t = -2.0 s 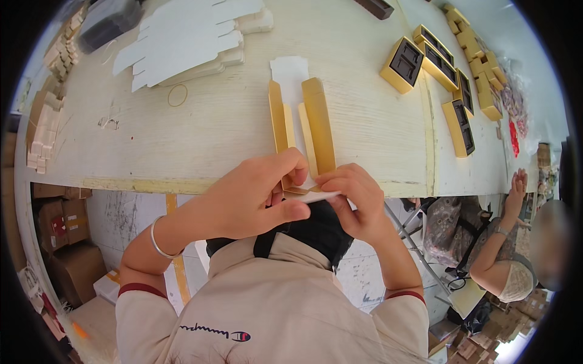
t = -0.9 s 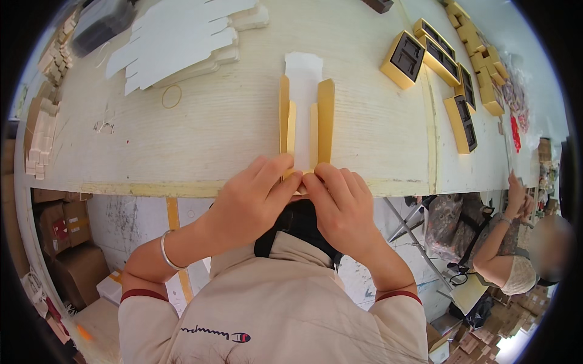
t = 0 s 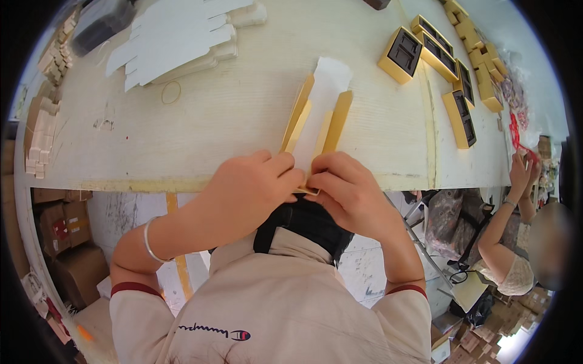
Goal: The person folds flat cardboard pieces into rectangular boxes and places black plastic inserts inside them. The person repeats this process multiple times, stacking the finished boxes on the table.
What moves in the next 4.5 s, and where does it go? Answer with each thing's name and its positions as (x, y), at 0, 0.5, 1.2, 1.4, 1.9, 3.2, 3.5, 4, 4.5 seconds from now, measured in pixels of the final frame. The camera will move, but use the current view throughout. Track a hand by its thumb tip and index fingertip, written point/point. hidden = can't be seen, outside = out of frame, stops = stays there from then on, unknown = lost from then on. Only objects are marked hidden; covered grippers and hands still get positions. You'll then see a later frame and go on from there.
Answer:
gold cardboard box: (317, 127) (321, 142) (295, 139) (290, 135) (287, 131) (297, 132) (294, 131) (297, 128) (303, 134)
left hand: (286, 192)/(286, 185) (273, 191)/(275, 183) (274, 200)/(278, 181) (279, 187)/(281, 171) (285, 179)/(293, 168) (291, 153)/(299, 142) (290, 165)/(287, 147) (270, 185)/(272, 183) (260, 187)/(274, 180)
right hand: (308, 202)/(314, 189) (311, 197)/(307, 182) (326, 192)/(321, 171) (303, 179)/(311, 171) (325, 194)/(306, 164) (304, 184)/(302, 161) (305, 183)/(301, 165) (314, 187)/(308, 177) (339, 104)/(333, 80)

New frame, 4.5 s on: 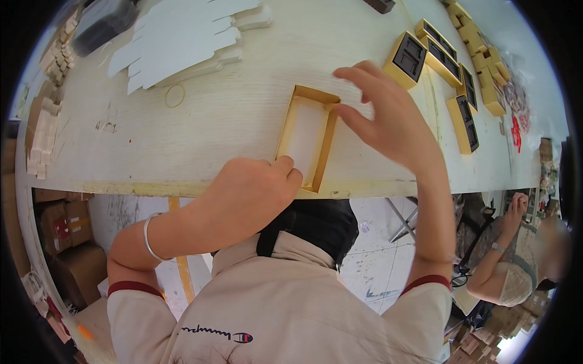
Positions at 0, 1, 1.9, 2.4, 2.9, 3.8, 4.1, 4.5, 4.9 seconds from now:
gold cardboard box: (307, 138) (288, 161) (277, 163) (277, 163) (292, 167) (294, 177) (294, 173) (298, 166) (385, 102)
black plastic insert: (380, 5) outside (328, 140) (298, 143) (289, 153) (294, 152) (293, 153) (301, 150) (388, 96)
left hand: (264, 191)/(278, 185) (266, 193)/(274, 147) (280, 194)/(238, 102) (295, 177)/(296, 167) (268, 193)/(278, 116) (263, 181)/(290, 133) (265, 191)/(290, 136) (269, 175)/(298, 143) (306, 151)/(332, 88)
right hand: (344, 108)/(339, 84) (373, 5)/outside (396, 138)/(340, 128) (361, 175)/(347, 110) (320, 167)/(310, 132) (340, 174)/(322, 153) (336, 183)/(323, 162) (322, 181)/(320, 164) (398, 134)/(404, 114)

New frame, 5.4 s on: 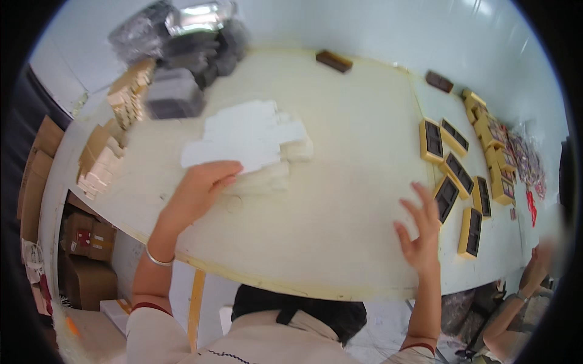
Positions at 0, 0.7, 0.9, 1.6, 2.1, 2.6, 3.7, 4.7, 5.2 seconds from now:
gold cardboard box: (241, 138) (281, 122) (323, 249) (320, 244) (325, 239) (314, 274) (315, 260) (321, 254) (320, 250)
left hand: (233, 186)/(237, 170) (247, 205)/(254, 199) (310, 299)/(318, 297) (299, 284)/(304, 278) (309, 265)/(308, 259) (298, 253)/(308, 251) (304, 281)/(306, 267) (288, 299)/(298, 282) (306, 291)/(309, 284)
right hand: (395, 223)/(402, 202) (384, 235)/(405, 219) (339, 294)/(352, 285) (330, 292)/(337, 282) (343, 269)/(343, 268) (334, 311)/(334, 294) (333, 277)/(324, 266) (317, 293)/(321, 284) (328, 307)/(314, 290)

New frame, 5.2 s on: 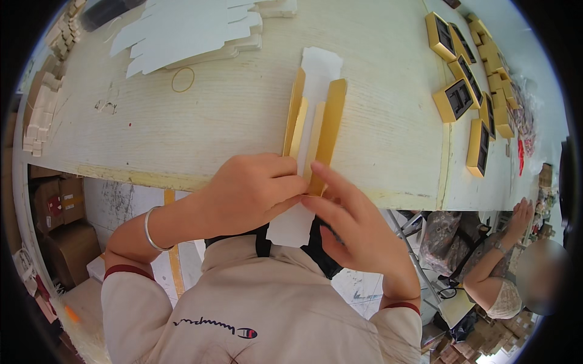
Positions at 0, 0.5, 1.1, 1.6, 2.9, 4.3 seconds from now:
gold cardboard box: (312, 136) (314, 131) (311, 131) (316, 132) (326, 165) (309, 143)
left hand: (295, 197)/(299, 188) (306, 212)/(306, 180) (293, 195)/(297, 184) (283, 196)/(287, 188) (280, 179)/(298, 160) (303, 214)/(305, 192)
right hand: (327, 220)/(309, 196) (313, 199)/(328, 183) (316, 205)/(316, 180) (307, 200)/(315, 186) (345, 212)/(363, 176) (327, 215)/(319, 202)

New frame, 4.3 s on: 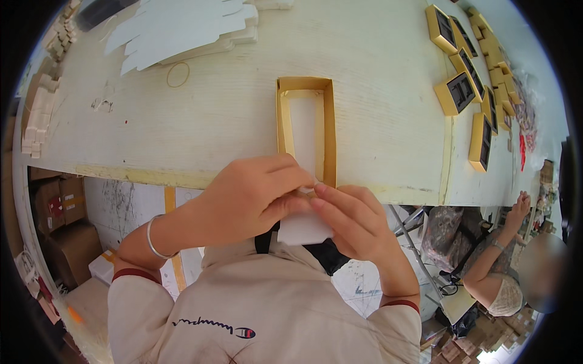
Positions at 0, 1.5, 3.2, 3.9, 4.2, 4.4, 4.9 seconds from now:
gold cardboard box: (306, 136) (312, 113) (306, 134) (308, 135) (294, 136) (309, 162) (312, 158)
black plastic insert: hidden hidden outside (389, 42) (358, 140) (317, 149) (346, 141)
left hand: (301, 209)/(303, 187) (283, 164)/(295, 151) (280, 166)/(306, 115) (269, 159)/(304, 89) (269, 167)/(291, 75) (270, 175)/(304, 91) (271, 175)/(300, 111)
right hand: (326, 210)/(317, 197) (318, 180)/(308, 154) outside (372, 56)/(397, 36) (405, 181)/(369, 122) (367, 187)/(330, 141) (382, 159)/(351, 115)

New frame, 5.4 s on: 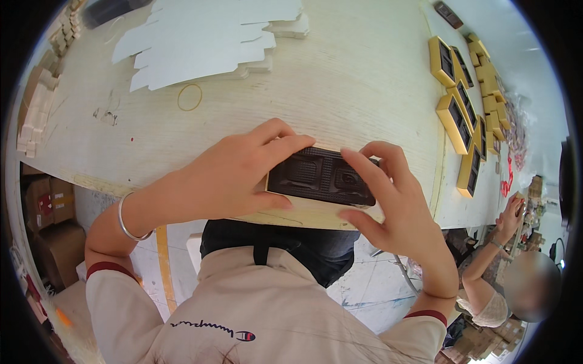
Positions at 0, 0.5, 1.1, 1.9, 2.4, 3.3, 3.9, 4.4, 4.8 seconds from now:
gold cardboard box: (317, 198) (305, 196) (317, 198) (437, 132) stops
black plastic insert: (322, 177) (310, 173) (323, 180) (445, 131) stops
gold cardboard box: (200, 38) (200, 38) (200, 38) (207, 7) (314, 159) (327, 179) (304, 180) (293, 185) (300, 181)
left hand: (279, 205)/(311, 144) (262, 201)/(306, 162) (305, 200)/(333, 171) (186, 75)/(193, 53) (307, 203)/(312, 196) (301, 221)/(294, 201) (292, 166)/(296, 167) (271, 221)/(273, 210) (267, 201)/(287, 179)
right hand: (344, 207)/(341, 158) (348, 227)/(341, 190) (332, 205)/(340, 177) (352, 149)/(360, 114) (335, 210)/(338, 197) (326, 225)/(326, 194) (328, 212)/(329, 192) (307, 226)/(312, 209) (324, 205)/(319, 201)

